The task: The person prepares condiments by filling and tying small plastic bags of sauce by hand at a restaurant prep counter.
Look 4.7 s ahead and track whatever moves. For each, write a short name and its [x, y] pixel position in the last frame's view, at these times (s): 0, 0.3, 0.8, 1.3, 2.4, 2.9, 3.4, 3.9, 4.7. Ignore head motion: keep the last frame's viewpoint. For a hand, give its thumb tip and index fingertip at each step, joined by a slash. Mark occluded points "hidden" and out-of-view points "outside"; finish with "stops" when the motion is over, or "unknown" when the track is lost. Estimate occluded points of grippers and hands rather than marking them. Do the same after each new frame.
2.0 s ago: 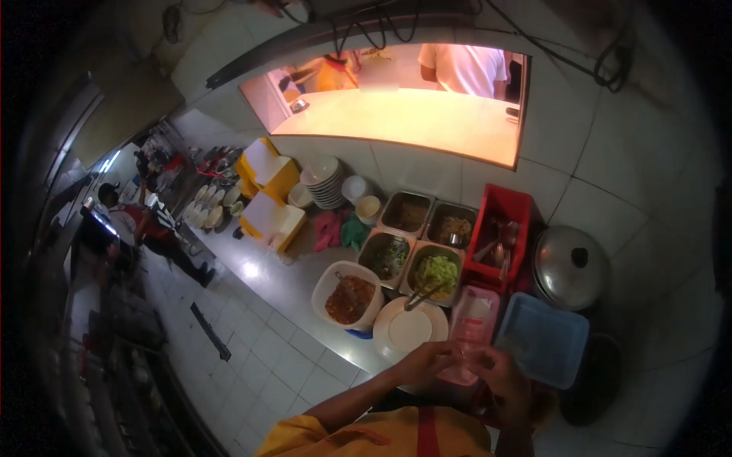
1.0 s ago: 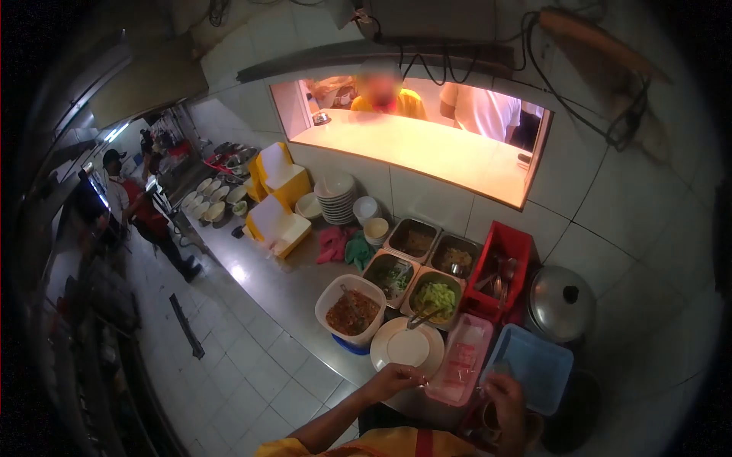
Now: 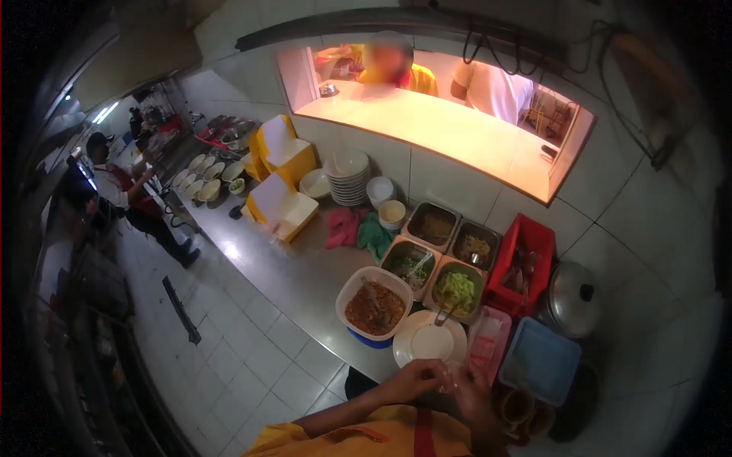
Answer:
small clear plastic bag: [450, 375] [408, 342] [348, 308] [342, 286] [380, 265] [364, 264] [363, 276] [354, 265] [353, 261]
left hand: [445, 381]/[445, 380] [400, 335]/[404, 341] [340, 307]/[333, 308] [339, 278]/[343, 285] [350, 243]/[355, 243] [358, 277]/[361, 272] [357, 284]/[355, 274] [355, 264]/[351, 263] [340, 242]/[345, 230]
right hand: [455, 368]/[460, 378] [413, 343]/[420, 351] [354, 313]/[359, 307] [336, 292]/[346, 287] [380, 265]/[384, 272] [374, 267]/[381, 264] [372, 280]/[379, 265] [344, 285]/[354, 265] [334, 290]/[344, 271]

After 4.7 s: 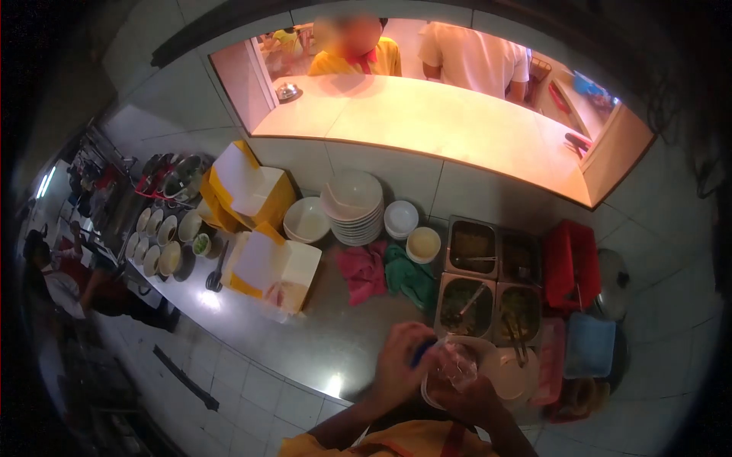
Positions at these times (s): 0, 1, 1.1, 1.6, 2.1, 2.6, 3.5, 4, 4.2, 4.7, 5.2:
small clear plastic bag: [454, 363] [439, 372] [436, 370] [433, 374] [433, 371] [481, 375] [522, 381] [496, 373] [494, 375] [495, 378] [503, 394]
left hand: [436, 351]/[432, 329] [418, 353]/[429, 355] [416, 352]/[427, 353] [445, 384]/[440, 366] [429, 357]/[427, 356] [478, 366]/[470, 362] [522, 375]/[518, 369] [496, 364]/[494, 360] [494, 367]/[491, 361] [493, 373]/[491, 365] [501, 387]/[500, 383]
right hand: [435, 396]/[438, 372] [434, 393]/[429, 381] [432, 394]/[428, 381] [429, 400]/[436, 388] [504, 405]/[512, 386] [604, 404]/[605, 404] [586, 403]/[580, 399] [576, 408]/[578, 398] [578, 407]/[582, 396] [593, 397]/[595, 385] [495, 427]/[501, 393]

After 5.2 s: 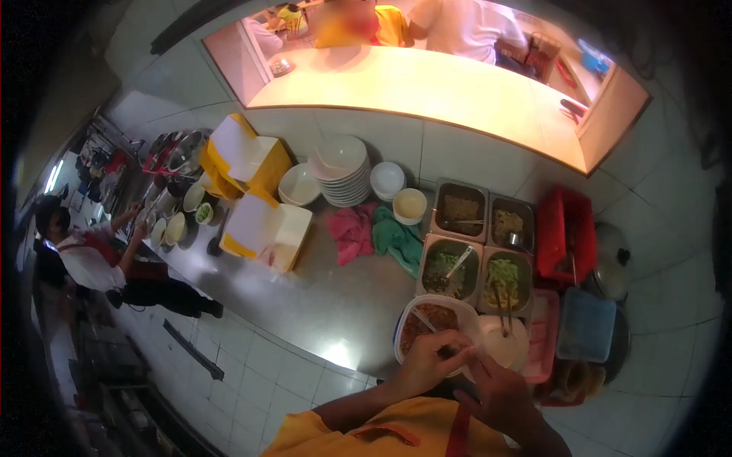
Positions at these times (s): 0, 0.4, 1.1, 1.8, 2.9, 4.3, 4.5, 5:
small clear plastic bag: [471, 359] [468, 352] [512, 368] [592, 389] [583, 363] [617, 377] stops
yellow plastic mug: [592, 378] [592, 378] [592, 378] [629, 369] hidden [637, 385] [640, 387] [642, 382]
left hand: [470, 352]/[470, 347] [466, 352]/[464, 350] [519, 347]/[515, 350] [598, 375]/[593, 377] [585, 356]/[578, 359] [622, 370]/[618, 372] stops
right hand: [459, 395]/[468, 357] [458, 402]/[466, 371] [605, 391]/[611, 387] [637, 378]/[630, 382] [583, 369]/[586, 364] [646, 392]/[642, 397] [647, 393]/[646, 394] [649, 387]/[649, 387]

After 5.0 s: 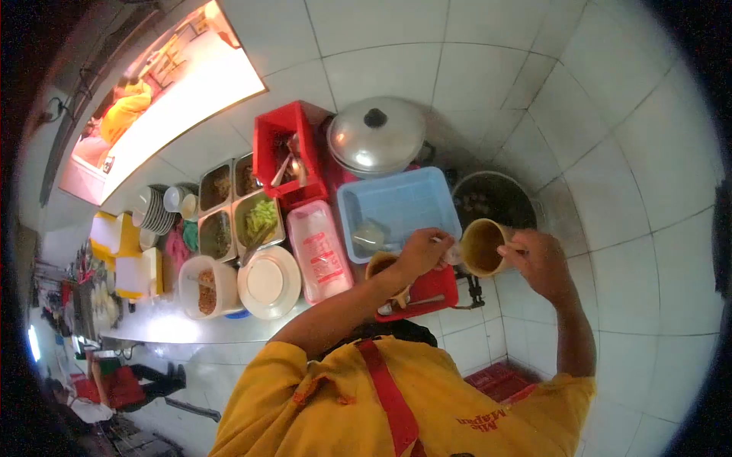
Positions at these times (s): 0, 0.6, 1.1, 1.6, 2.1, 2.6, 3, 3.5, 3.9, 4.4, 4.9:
small clear plastic bag: [452, 254] [453, 250] [451, 251] [450, 252] [449, 252] [449, 251] [432, 245] [311, 299] [221, 366] [172, 340] [178, 321]
yellow plastic mug: [485, 247] [474, 246] [480, 248] [477, 250] [474, 249] [474, 247] [476, 250] [437, 271] stops
left hand: [452, 239]/[451, 243] [449, 236]/[450, 239] [449, 236]/[452, 240] [450, 236]/[451, 241] [448, 236]/[450, 242] [447, 233]/[449, 240] [428, 231]/[431, 237] [300, 289]/[307, 294] [214, 360]/[221, 362] [177, 337]/[180, 338] [173, 320]/[176, 319]
right hand: [504, 250]/[515, 249] [494, 246]/[507, 247] [495, 251]/[512, 251] [490, 255]/[508, 255] [484, 255]/[503, 251] [483, 254]/[503, 252] [501, 257]/[502, 265] [455, 282]/[453, 287] [421, 225]/[422, 228] [171, 344]/[163, 330] [182, 324]/[183, 317]

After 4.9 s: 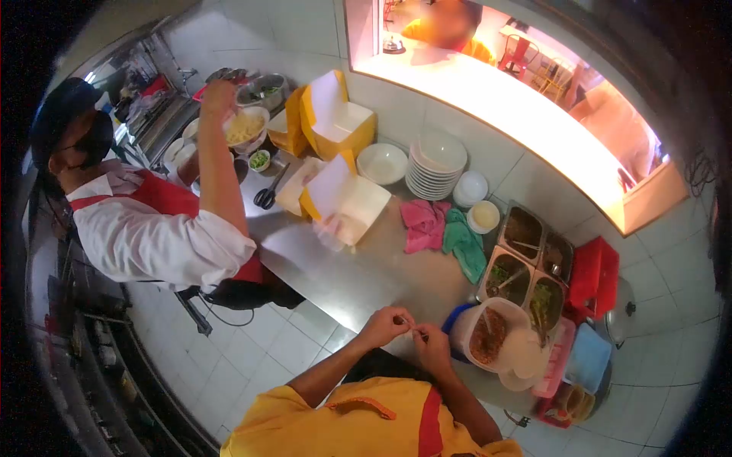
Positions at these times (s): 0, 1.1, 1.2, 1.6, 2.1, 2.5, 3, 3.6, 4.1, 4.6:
small clear plastic bag: [411, 328] [405, 328] [405, 330] [410, 330] [416, 320] [418, 299] [448, 299] [427, 306] [442, 296] [438, 257]
left hand: [410, 325]/[411, 324] [408, 315]/[410, 314] [408, 317]/[411, 316] [410, 318]/[413, 316] [413, 318]/[416, 316] [420, 319]/[425, 277] [434, 305]/[431, 300] [434, 312]/[434, 299] [437, 296]/[441, 293] [443, 247]/[450, 246]
right hand: [414, 334]/[417, 326] [421, 330]/[425, 331] [419, 330]/[424, 331] [417, 330]/[422, 330] [401, 333]/[411, 310] [428, 306]/[430, 303] [459, 288]/[458, 292] [448, 294]/[443, 305] [464, 284]/[465, 283] [456, 261]/[468, 231]

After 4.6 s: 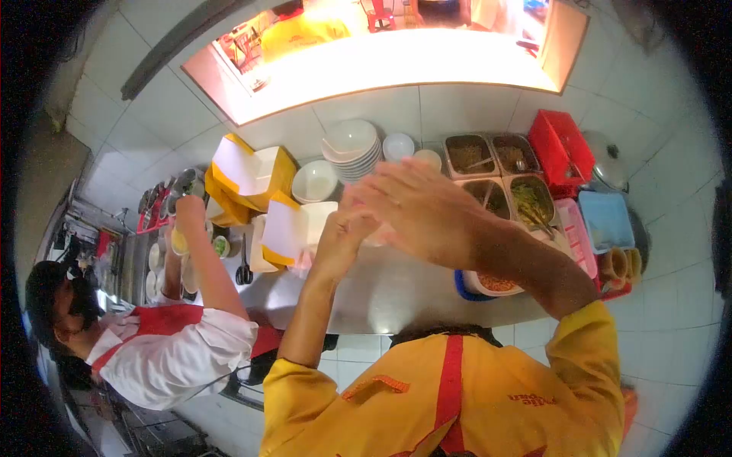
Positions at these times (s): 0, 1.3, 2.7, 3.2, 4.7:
small clear plastic bag: [375, 234] [410, 286] [637, 269] [636, 286] [635, 290]
left hand: [379, 221]/[387, 216] [411, 292]/[406, 288] [601, 304]/[595, 294] [618, 300]/[613, 300] [616, 310]/[611, 312]
right hand: [387, 227]/[375, 196] [412, 292]/[410, 282] [650, 259]/[645, 270] [657, 270]/[652, 280] [657, 285]/[657, 285]

